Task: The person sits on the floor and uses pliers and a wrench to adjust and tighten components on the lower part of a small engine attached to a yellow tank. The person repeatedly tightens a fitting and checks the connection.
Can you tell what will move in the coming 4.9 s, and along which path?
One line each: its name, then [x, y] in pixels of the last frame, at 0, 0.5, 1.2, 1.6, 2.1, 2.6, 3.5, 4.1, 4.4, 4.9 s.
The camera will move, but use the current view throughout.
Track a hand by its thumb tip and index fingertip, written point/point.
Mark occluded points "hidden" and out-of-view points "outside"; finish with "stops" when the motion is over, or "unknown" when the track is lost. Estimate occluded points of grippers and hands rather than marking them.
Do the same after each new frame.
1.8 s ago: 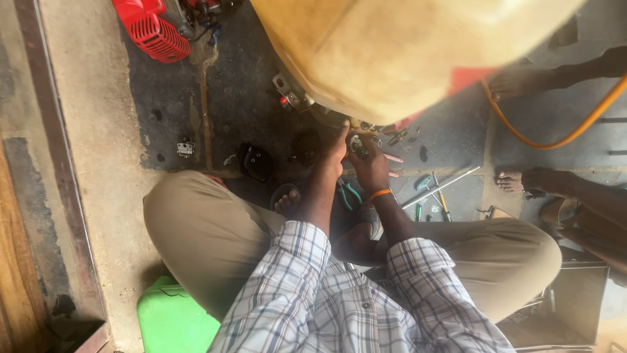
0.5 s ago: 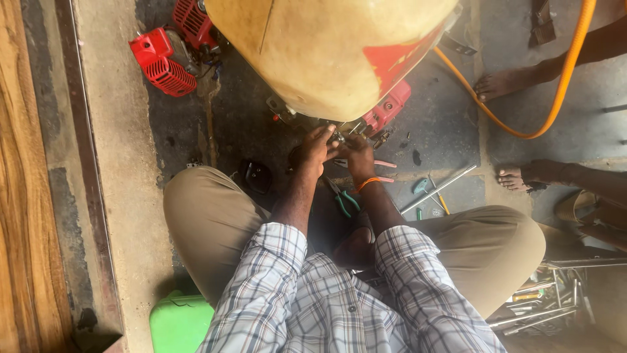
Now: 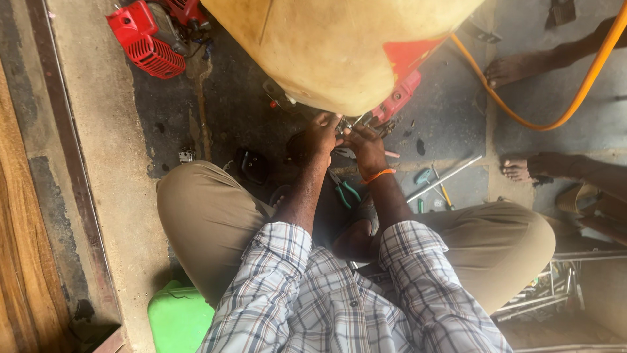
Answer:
left hand: [338, 113]/[339, 117] [340, 113]/[340, 117] [337, 113]/[340, 115] [340, 115]/[339, 111] [347, 111]/[341, 108] [344, 116]/[344, 117] [347, 116]/[345, 112] [347, 114]/[353, 118] [347, 120]/[353, 131] [343, 128]/[345, 134]
right hand: [349, 131]/[346, 124] [353, 131]/[351, 123] [350, 129]/[348, 124] [352, 127]/[351, 124] [350, 128]/[361, 122] [355, 123]/[356, 135] [357, 120]/[349, 120] [360, 117]/[350, 120] [365, 123]/[348, 132] [379, 132]/[372, 135]

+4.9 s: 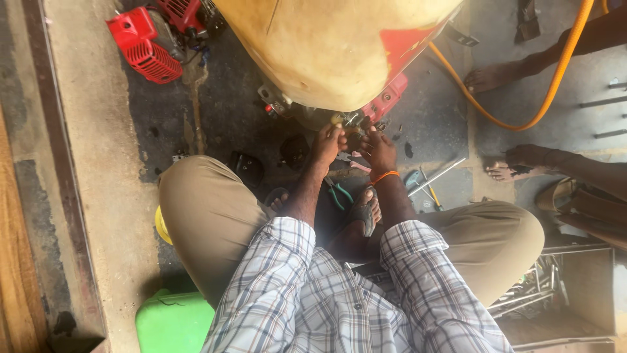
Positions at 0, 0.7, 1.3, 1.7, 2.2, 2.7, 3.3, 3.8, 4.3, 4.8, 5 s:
black plastic air filter housing: [294, 150] [296, 140] [310, 144] [323, 142] [340, 127] [338, 129] [341, 128] [340, 126] [345, 130] [350, 133] [351, 132]
small metal carburetor: [351, 124] [355, 137] [355, 137] [355, 137] [355, 137] hidden hidden [360, 136] [361, 132] [363, 128] [362, 126]
left hand: [340, 125]/[342, 131] [304, 152]/[281, 140] [309, 128]/[309, 139] [311, 126]/[330, 139] [321, 115]/[344, 128] [319, 118]/[345, 131] [332, 118]/[332, 127] [331, 118]/[335, 126] [341, 116]/[343, 116] stops
right hand: [375, 128]/[368, 131] [328, 165]/[327, 163] [342, 149]/[346, 149] [373, 129]/[379, 124] [377, 116]/[375, 114] [383, 99]/[380, 93] [382, 102]/[383, 97] [374, 121]/[368, 122] [367, 122]/[362, 121] stops

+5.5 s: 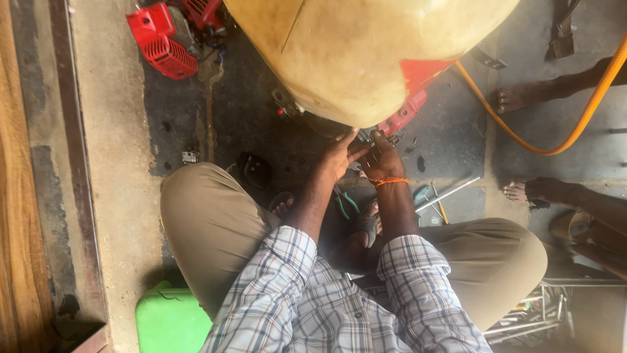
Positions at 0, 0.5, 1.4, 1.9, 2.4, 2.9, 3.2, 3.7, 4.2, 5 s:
pink-handled pliers: [361, 170] [361, 170] [361, 170] [361, 170] [361, 170] [360, 164] [361, 167] [363, 175] [342, 168] [344, 168]
black plastic air filter housing: [361, 142] [363, 126] stops
small thin metal piece: hidden hidden hidden hidden [222, 118] [276, 144] [284, 142] [300, 144] [309, 148] [316, 150]
left hand: [354, 128]/[356, 127] [333, 130]/[330, 136] [221, 153]/[225, 155] [236, 162]/[231, 162] [226, 117]/[224, 117] [268, 157]/[275, 158] [283, 154]/[291, 162] [304, 150]/[312, 155] [308, 151]/[317, 159] [311, 154]/[319, 165]
right hand: [380, 133]/[376, 130] [389, 142]/[385, 147] [330, 166]/[333, 160] [326, 162]/[332, 159] [341, 178]/[350, 171] [361, 175]/[373, 160] [341, 178]/[354, 172] [363, 188]/[357, 172] [348, 189]/[351, 172] [350, 189]/[352, 173]

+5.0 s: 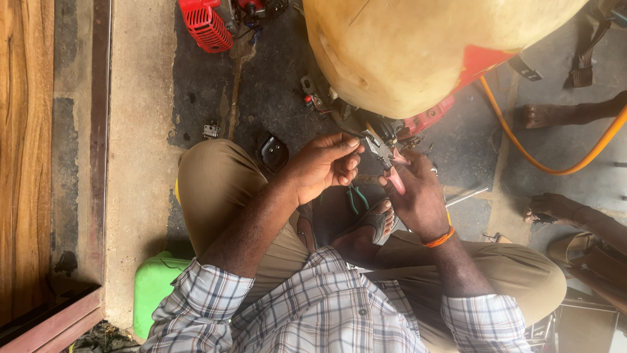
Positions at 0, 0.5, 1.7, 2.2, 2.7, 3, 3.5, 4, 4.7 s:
pink-handled pliers: [386, 159] [388, 160] [377, 157] [382, 157] [382, 182] [385, 170] [372, 161] stops
small thin metal piece: [359, 137] [362, 138] [353, 136] [357, 137] [349, 128] [350, 132] [368, 131] [373, 123] [374, 123]
left hand: [353, 140]/[359, 152] [356, 137]/[349, 162] [345, 136]/[346, 159] [350, 134]/[353, 158] [349, 138]/[356, 132] [346, 141]/[353, 140] [368, 132]/[369, 132] [372, 123]/[375, 123] [375, 124]/[374, 124]
right hand: [382, 182]/[386, 166] [381, 183]/[388, 168] [377, 175]/[383, 152] [379, 181]/[382, 155] [376, 195]/[379, 179] [380, 178]/[384, 165] [446, 166]/[448, 148] [475, 177]/[480, 165] [467, 173]/[477, 161]

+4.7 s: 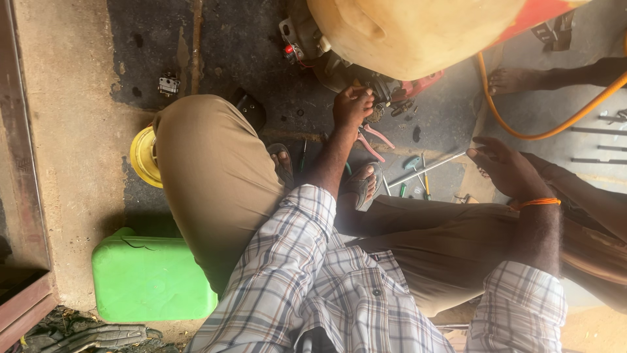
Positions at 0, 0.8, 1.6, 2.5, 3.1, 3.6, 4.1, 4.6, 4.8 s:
left hand: [370, 92]/[368, 91] [373, 91]/[369, 93] [374, 93]/[371, 91] [378, 91]/[375, 93] [375, 89]/[374, 90] [370, 95]/[369, 99] [369, 96]/[366, 100] [309, 97]/[310, 102] [256, 103]/[255, 102]
right hand: [470, 153]/[478, 140] [472, 150]/[481, 138] [461, 149]/[467, 135] [380, 96]/[415, 68] [381, 99]/[411, 74] [379, 103]/[411, 72] [379, 103]/[409, 76] [389, 117]/[411, 88] [432, 147]/[433, 123]

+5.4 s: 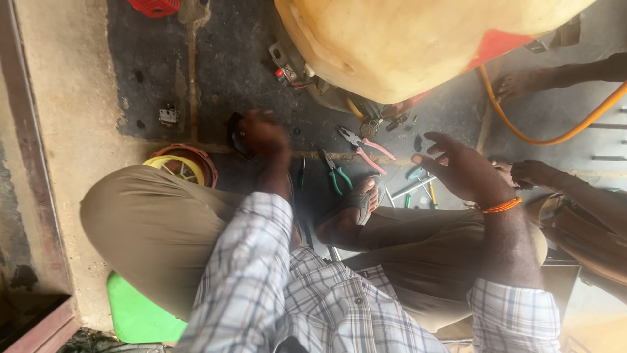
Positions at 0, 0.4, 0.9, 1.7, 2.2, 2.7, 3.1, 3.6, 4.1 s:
black plastic air filter housing: [370, 108] [369, 113] [367, 117] [315, 154] [340, 121] [346, 121] [353, 117] [347, 119] [354, 120]
small metal carburetor: [368, 128] [368, 128] [368, 128] [368, 128] [368, 128] [355, 127] [358, 123] [354, 125] [353, 127]
left hand: [267, 111]/[256, 111] [362, 96]/[354, 100] [360, 94]/[356, 91] [325, 135]/[326, 146] [325, 94]/[345, 112] [317, 93]/[340, 102] [322, 95]/[343, 104] [316, 91]/[336, 103] [324, 95]/[336, 103]
right hand: [416, 160]/[429, 137] [422, 162]/[435, 136] [422, 167]/[435, 141] [400, 176]/[412, 153] [399, 160]/[406, 143] [367, 118]/[365, 121] [366, 117]/[365, 121] [366, 115]/[365, 120] [371, 115]/[359, 119]

